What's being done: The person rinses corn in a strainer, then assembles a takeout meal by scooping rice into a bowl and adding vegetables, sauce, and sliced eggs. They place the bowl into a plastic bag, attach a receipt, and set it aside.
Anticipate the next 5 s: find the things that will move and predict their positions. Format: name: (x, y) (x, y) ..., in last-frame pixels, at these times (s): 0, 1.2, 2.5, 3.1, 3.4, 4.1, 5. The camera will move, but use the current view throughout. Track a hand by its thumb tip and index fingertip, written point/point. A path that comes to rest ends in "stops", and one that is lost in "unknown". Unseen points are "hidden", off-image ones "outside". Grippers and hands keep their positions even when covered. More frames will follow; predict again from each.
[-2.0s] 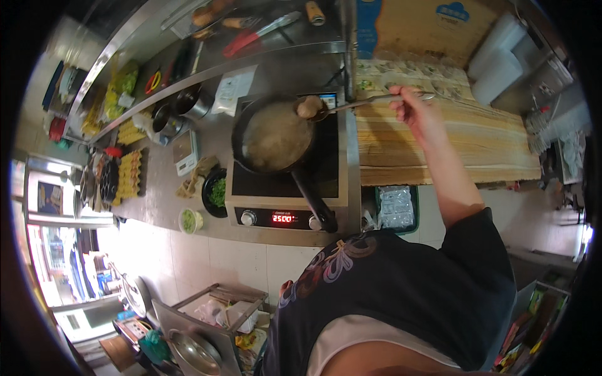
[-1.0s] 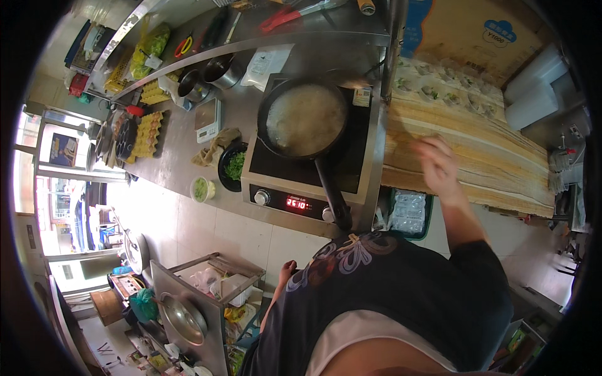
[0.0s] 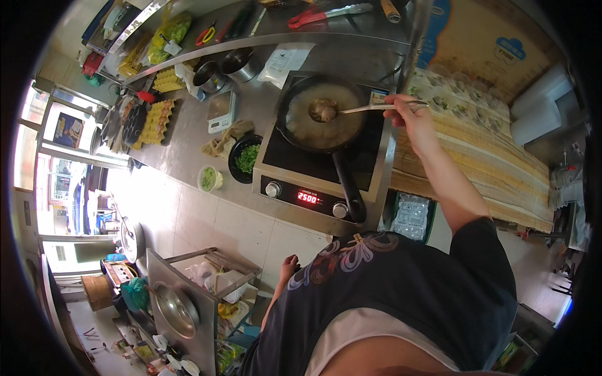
metal ladle: (365, 108) (448, 72) hidden hidden hidden hidden hidden
clear cup of meatballs: hidden (501, 121) (489, 124) (491, 94) (487, 97) (475, 88) (460, 78)
clear cup of meatballs: hidden (481, 116) (481, 116) (481, 119) (479, 104) (463, 109) (438, 100)
left hand: (295, 255)/(297, 259) (336, 242)/(326, 223) (433, 216)/(432, 211) (473, 128)/(469, 130) (465, 116)/(463, 117) (454, 114)/(445, 112) (436, 112)/(419, 107)
right hand: (397, 99)/(387, 99) (456, 96)/(453, 89) (500, 132)/(503, 136) (500, 102)/(501, 100) (497, 98)/(498, 99) (485, 93)/(481, 89) (464, 85)/(462, 86)

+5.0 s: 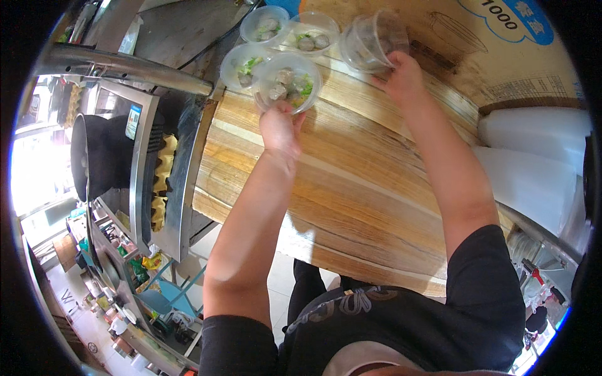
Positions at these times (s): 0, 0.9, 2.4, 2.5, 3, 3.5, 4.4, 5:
clear cup of meatballs: (386, 39) (336, 15) (425, 262) (441, 280) (490, 294) (487, 289) (506, 314) (506, 314)
clear cup of meatballs: (286, 84) (231, 61) (287, 276) (306, 279) (410, 293) (438, 293) (452, 260) (496, 299)
clear cup of meatballs: (245, 68) (248, 68) hidden hidden hidden hidden hidden (456, 264)
clear cup of meatballs: (265, 27) (265, 27) (407, 249) hidden hidden hidden hidden hidden
left hand: (285, 104)/(268, 89) (227, 80)/(226, 77) (274, 283)/(284, 261) (288, 288)/(298, 264) (391, 307)/(397, 279) (426, 302)/(430, 279) (447, 263)/(447, 238) (460, 264)/(457, 242)
right hand: (389, 53)/(387, 54) (339, 31)/(336, 31) (419, 271)/(423, 261) (435, 290)/(441, 276) (486, 304)/(489, 289) (492, 292)/(489, 283) (492, 319)/(498, 302) (499, 299)/(507, 283)

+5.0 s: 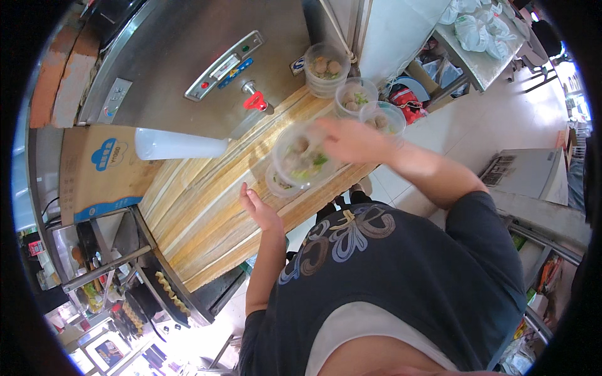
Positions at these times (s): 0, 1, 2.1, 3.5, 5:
clear cup of meatballs: (383, 121) (381, 140) (388, 132) (384, 127) (375, 135)
clear cup of meatballs: (305, 155) (357, 95) (356, 95) (361, 87) (361, 87)
clear cup of meatballs: (284, 180) (284, 180) (284, 180) (284, 180) (306, 76)
left hand: (252, 187)/(247, 179) (370, 156)/(360, 133) (378, 132)/(362, 123) (372, 124)/(363, 121) (304, 98)/(302, 93)
right hand: (328, 141)/(313, 126) (364, 90)/(366, 80) (356, 81)/(354, 72) (405, 110)/(389, 114) (375, 88)/(376, 78)

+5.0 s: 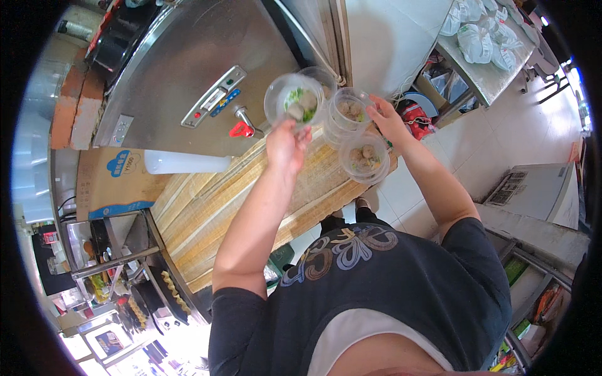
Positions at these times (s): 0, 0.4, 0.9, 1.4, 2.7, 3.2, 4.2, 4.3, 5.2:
clear cup of meatballs: (294, 102) (306, 83) (310, 86) (309, 86) hidden hidden hidden hidden hidden
left hand: (293, 123)/(292, 117) (303, 89)/(298, 90) (304, 95)/(288, 100) (293, 144)/(282, 138) (372, 365)/(375, 360) outside (449, 356)/(457, 348) (445, 358)/(452, 350) (454, 346)/(450, 349)
right hand: (367, 109)/(370, 98) (364, 112)/(368, 98) (363, 112)/(369, 98) (407, 124)/(402, 125) (351, 375)/(354, 374) outside outside outside outside

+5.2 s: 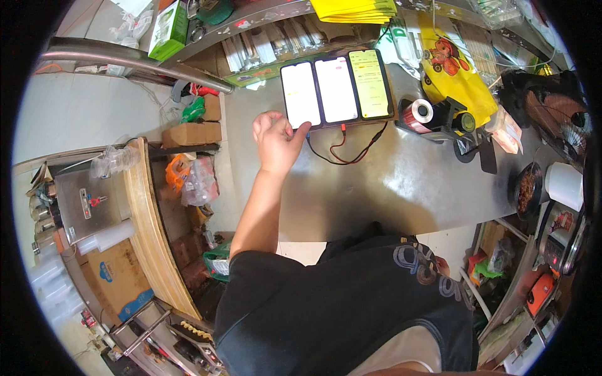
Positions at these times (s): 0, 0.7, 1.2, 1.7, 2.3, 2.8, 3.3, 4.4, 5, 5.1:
printed paper receipt: hidden hidden hidden hidden hidden hidden hidden (553, 304) (522, 289) (525, 291)
left hand: (304, 127)/(287, 136) (304, 115)/(272, 94) (409, 156)/(410, 126) (547, 251)/(561, 241) unknown
right hand: (434, 259)/(434, 258) (432, 258)/(431, 256) (418, 254)/(414, 257) (426, 281)/(423, 280) (459, 289)/(457, 287) (458, 300)/(458, 299) (552, 297)/(554, 302) (542, 303)/(547, 301) (514, 288)/(517, 287) (517, 287)/(520, 286)

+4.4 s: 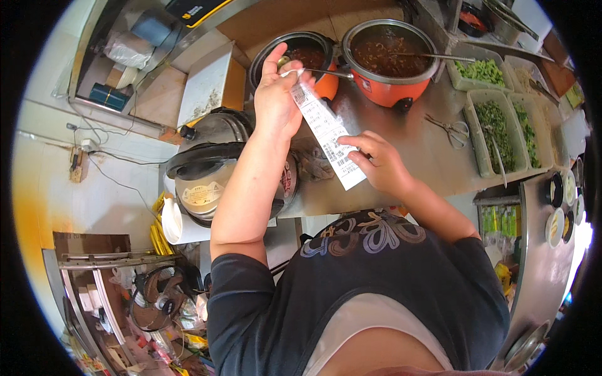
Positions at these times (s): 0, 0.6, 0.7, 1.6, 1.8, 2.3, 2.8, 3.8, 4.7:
printed paper receipt: (326, 132) (387, 154) (388, 148) (383, 161) stops
pressure cooker lid: (209, 169) (209, 169) (209, 169) (212, 171) (210, 172) (195, 135) (193, 118) stops
white takeout bowl: (172, 221) (172, 221) (171, 218) (175, 220) (183, 223) (183, 232) (202, 210) (211, 266) (211, 180)
white rice paddle: hidden hidden hidden (169, 208) (173, 209) (168, 221) (180, 204) (229, 183) (195, 164)
left hand: (298, 73)/(285, 48) (196, 206)/(183, 196) (181, 224)/(170, 216) (179, 231)/(177, 223) (185, 237)/(182, 229) (183, 251)/(179, 244) (193, 238)/(191, 228) (197, 265)/(194, 258) (176, 209)/(188, 195)
right hand: (353, 157)/(343, 142) (388, 177)/(388, 164) (381, 179)/(382, 166) (215, 168)/(198, 145) (212, 169)/(192, 152) (185, 120)/(179, 104) (182, 173)/(173, 156) (239, 174)/(230, 176) (209, 155)/(191, 150)

